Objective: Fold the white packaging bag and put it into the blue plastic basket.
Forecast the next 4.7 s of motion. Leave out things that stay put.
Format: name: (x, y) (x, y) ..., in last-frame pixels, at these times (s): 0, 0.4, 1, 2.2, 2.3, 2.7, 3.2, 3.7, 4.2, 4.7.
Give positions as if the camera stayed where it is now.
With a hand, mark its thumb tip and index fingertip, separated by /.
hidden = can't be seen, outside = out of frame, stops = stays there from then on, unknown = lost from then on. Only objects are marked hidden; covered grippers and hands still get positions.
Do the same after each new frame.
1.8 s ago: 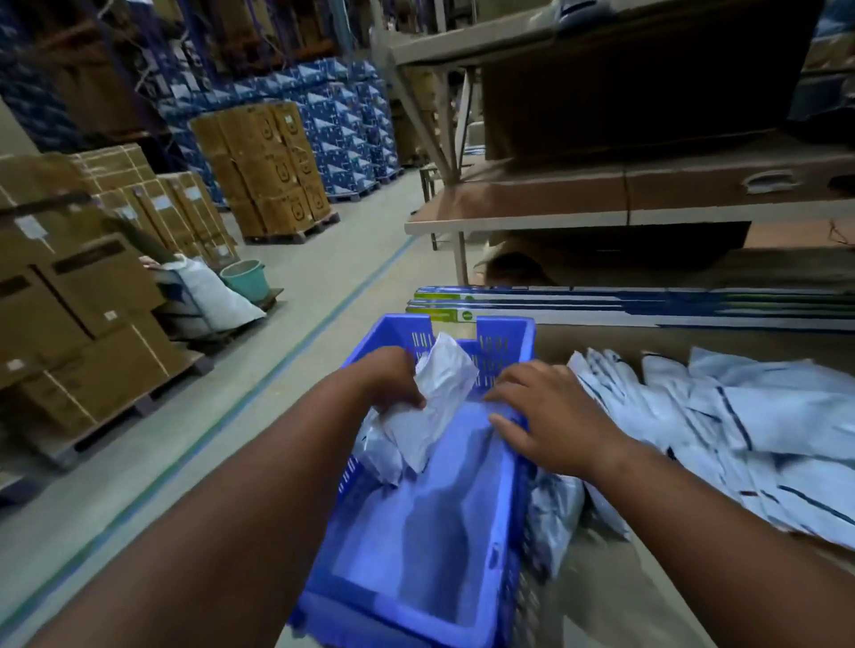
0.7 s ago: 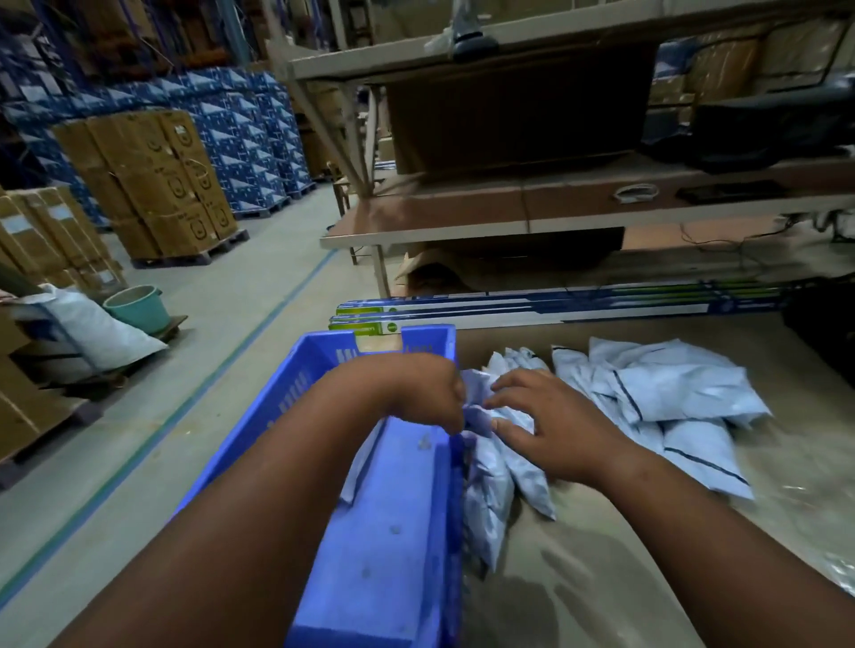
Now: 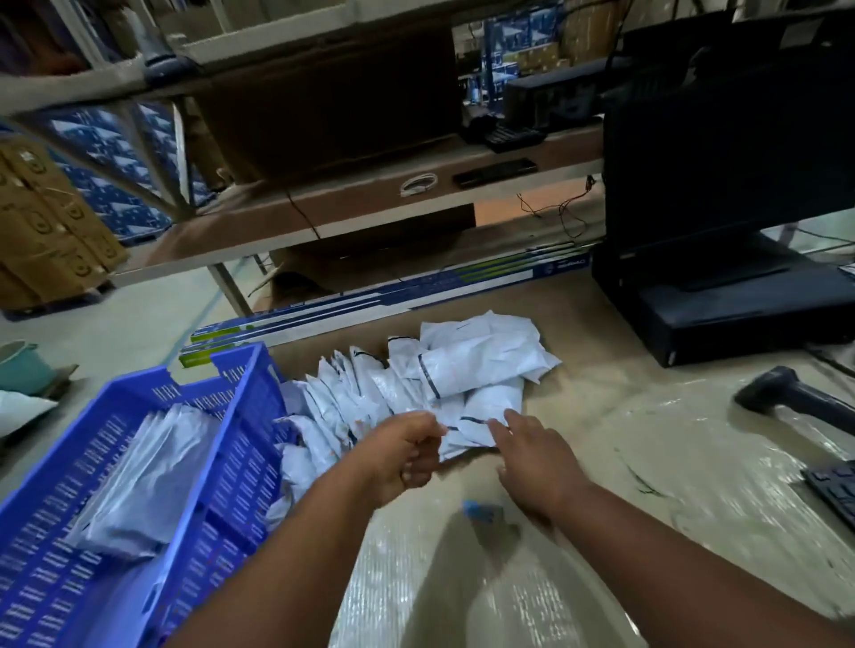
white packaging bag: (490, 408) (489, 409) (505, 486) (441, 548) (445, 548) (448, 553) (443, 550) (429, 555) (413, 554) (420, 555)
left hand: (443, 437)/(418, 438) (429, 478)/(413, 490) (459, 457)/(463, 462) (460, 568)/(456, 515) (463, 567)/(453, 506) (459, 581)/(448, 512) (443, 573)/(438, 512) (428, 585)/(399, 519) (409, 617)/(385, 538) (421, 621)/(393, 543)
right hand: (512, 464)/(496, 425) (526, 445)/(519, 442) (511, 441)/(509, 410) (461, 560)/(465, 510) (464, 561)/(464, 510) (460, 563)/(462, 511) (438, 531)/(439, 496) (436, 549)/(445, 499) (418, 592)/(412, 527) (417, 594)/(411, 540)

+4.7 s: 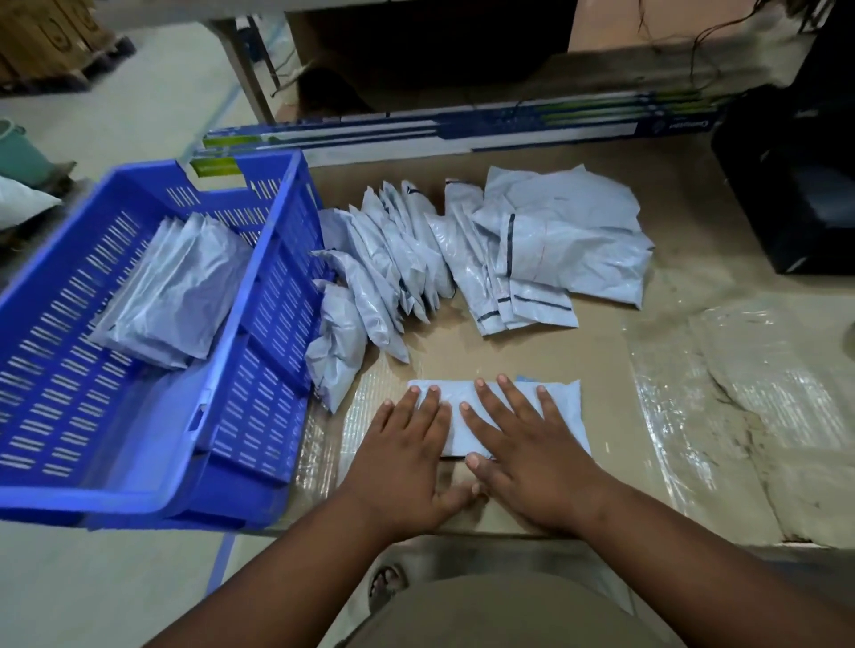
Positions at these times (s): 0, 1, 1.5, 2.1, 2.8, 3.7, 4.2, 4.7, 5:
white packaging bag: (474, 418) (505, 420) (497, 422) (494, 422) (502, 428) (136, 254) (189, 286) (187, 299) (196, 274)
left hand: (469, 477)/(441, 401) (484, 445)/(487, 384) (440, 460)/(423, 391) (463, 449)/(445, 385) (510, 427)/(487, 392) (125, 198)/(85, 232) (190, 256)/(168, 247) (199, 222)/(183, 233) (284, 185)/(268, 199)
right hand: (472, 455)/(464, 402) (519, 421)/(525, 372) (574, 437)/(580, 379) (533, 441)/(544, 377) (605, 438)/(584, 425) (205, 235)/(197, 204) (220, 254)/(220, 242) (238, 228)/(226, 214) (393, 254)/(388, 244)

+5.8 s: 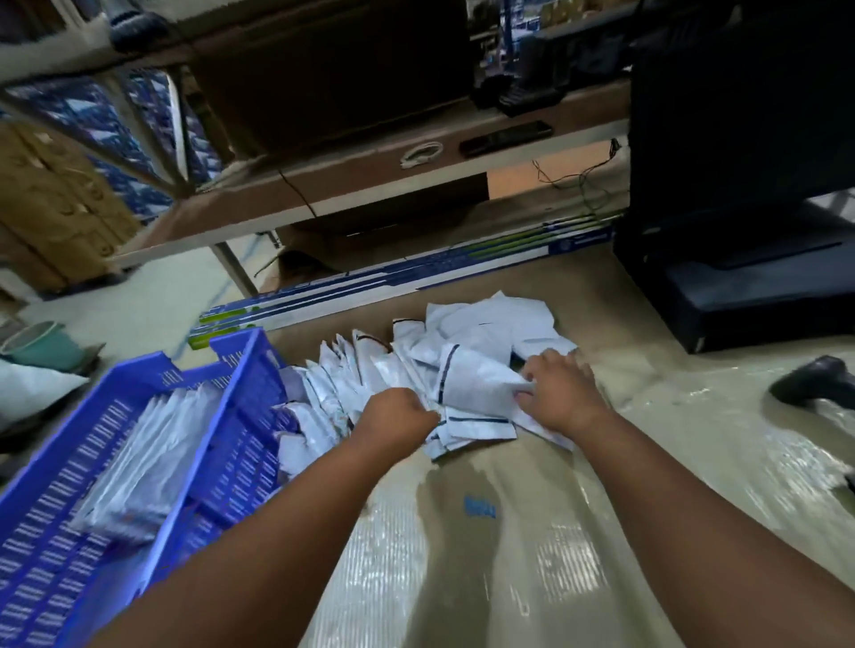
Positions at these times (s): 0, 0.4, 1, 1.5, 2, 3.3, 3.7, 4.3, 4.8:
white packaging bag: (497, 390) (492, 481) (459, 540) (482, 564) (469, 540) (475, 556) (469, 556) (458, 554) (450, 560)
left hand: (434, 414)/(419, 427) (461, 510)/(441, 445) (366, 574)/(377, 549) (468, 615)/(457, 532) (433, 585)/(434, 518) (479, 566)/(469, 509) (459, 552)/(451, 497) (448, 564)/(430, 511) (413, 580)/(406, 518)
right hand: (519, 395)/(527, 381) (536, 521)/(514, 468) (549, 580)/(522, 520) (507, 604)/(508, 534) (500, 534)/(506, 486) (485, 538)/(488, 488) (463, 533)/(468, 489) (466, 542)/(471, 500) (453, 543)/(461, 493)

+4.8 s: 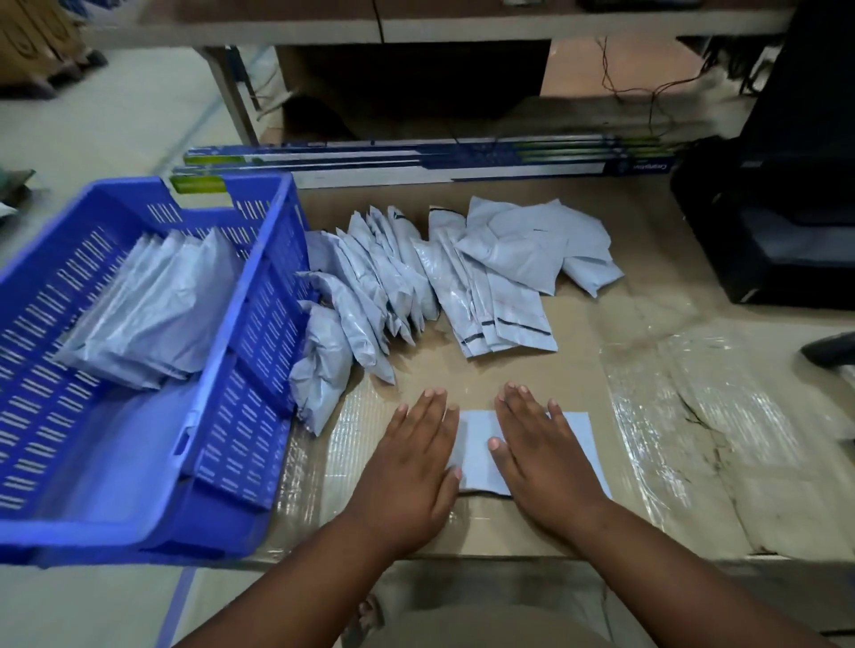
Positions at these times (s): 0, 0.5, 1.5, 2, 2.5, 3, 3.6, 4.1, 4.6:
white packaging bag: (486, 452) (490, 454) (538, 446) (513, 442) (521, 444) (518, 445) (527, 439) (395, 333) (149, 273)
left hand: (455, 464)/(449, 408) (460, 498)/(451, 428) (558, 498)/(537, 432) (499, 469)/(483, 416) (512, 452)/(507, 407) (468, 464)/(433, 409) (515, 432)/(484, 416) (387, 307)/(347, 309) (136, 244)/(101, 249)
right hand: (496, 437)/(501, 393) (487, 504)/(483, 441) (590, 463)/(565, 418) (542, 478)/(538, 421) (533, 437)/(518, 390) (597, 451)/(585, 393) (607, 482)/(583, 473) (438, 389)/(414, 372) (189, 288)/(194, 283)

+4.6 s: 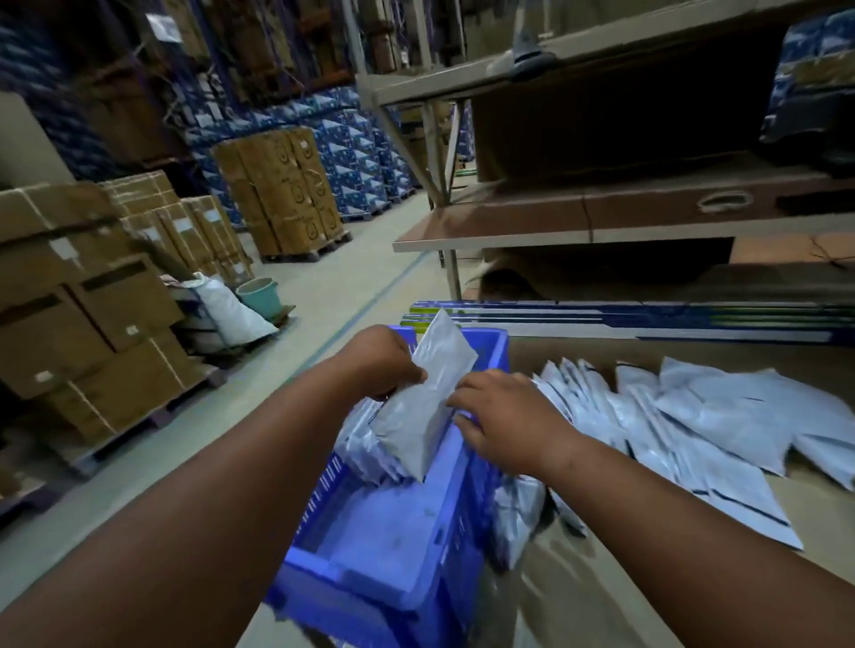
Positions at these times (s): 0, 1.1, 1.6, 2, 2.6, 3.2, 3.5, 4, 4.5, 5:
white packaging bag: (425, 397) (418, 427) (421, 417) stops
white packaging bag: (728, 421) (728, 421) (728, 421) (728, 421) (731, 420) (745, 443) (747, 469) (740, 569) outside (728, 645)
left hand: (421, 376)/(403, 378) (428, 410)/(414, 393) (531, 377)/(521, 376) (715, 450)/(693, 448) (716, 419)/(690, 402) (723, 406)/(717, 412) (692, 398)/(695, 422) (650, 485)/(655, 514) outside/(688, 599) (721, 641)/(696, 572)
right hand: (458, 413)/(452, 409) (451, 425)/(453, 432) (560, 435)/(551, 435) (741, 499)/(723, 493) (782, 451)/(794, 431) (821, 443)/(809, 445) (849, 457)/(820, 453) (852, 529)/outside (851, 633)/outside outside/(756, 596)

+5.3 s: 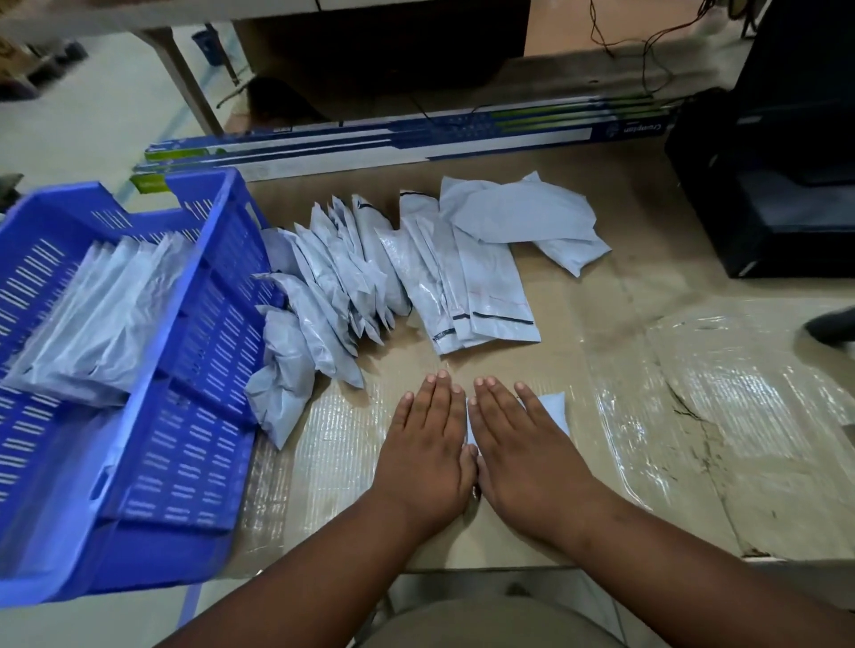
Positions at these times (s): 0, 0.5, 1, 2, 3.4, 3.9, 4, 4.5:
white packaging bag: (474, 428) (491, 438) (498, 442) (508, 441) (476, 441) (484, 440) (483, 441) (483, 430)
left hand: (466, 444)/(454, 392) (470, 435)/(456, 385) (501, 440)/(493, 389) (517, 507)/(500, 422) (474, 502)/(454, 432) (463, 478)/(436, 416) (439, 474)/(417, 414) (485, 468)/(479, 415)
right hand: (478, 447)/(480, 397) (505, 430)/(494, 379) (513, 439)/(508, 392) (538, 523)/(521, 428) (492, 494)/(483, 430) (529, 459)/(526, 393) (545, 450)/(540, 386) (495, 464)/(478, 401)

